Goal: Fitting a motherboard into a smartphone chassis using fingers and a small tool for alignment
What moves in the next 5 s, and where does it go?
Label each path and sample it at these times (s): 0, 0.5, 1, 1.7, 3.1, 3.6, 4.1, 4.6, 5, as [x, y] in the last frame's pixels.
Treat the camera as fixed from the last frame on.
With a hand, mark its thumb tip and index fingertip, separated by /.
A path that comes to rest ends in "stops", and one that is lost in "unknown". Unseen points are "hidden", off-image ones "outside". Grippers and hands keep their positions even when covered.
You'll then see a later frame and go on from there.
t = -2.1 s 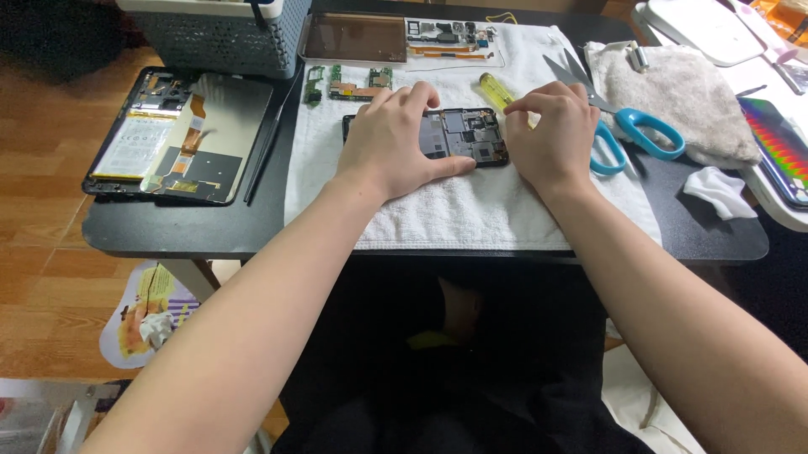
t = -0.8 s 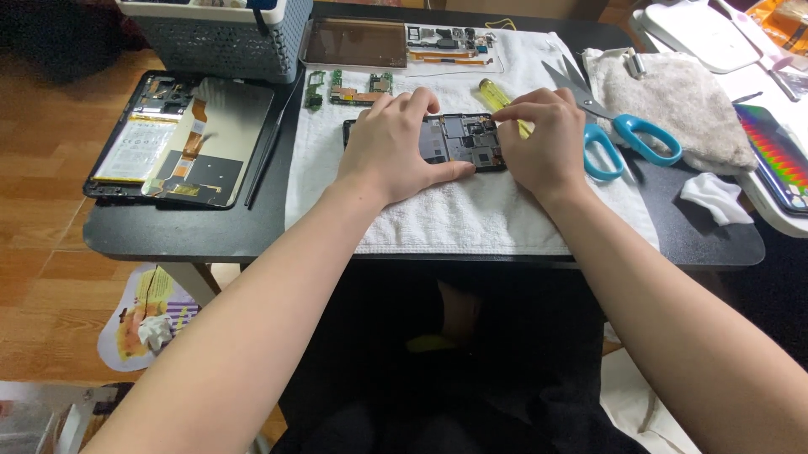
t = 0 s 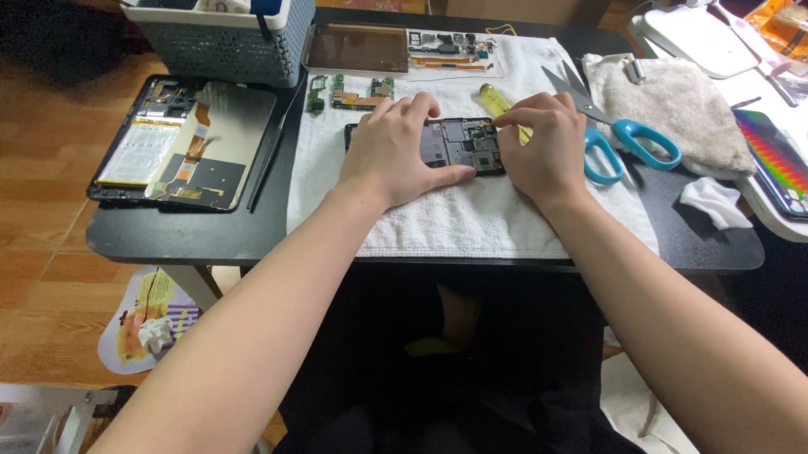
left hand: [471, 177]/[433, 122] [470, 177]/[432, 132] [473, 177]/[435, 129] [472, 176]/[435, 127] [470, 175]/[436, 117] [472, 177]/[433, 106] [475, 179]/[440, 103] [473, 177]/[439, 110] [474, 176]/[441, 110]

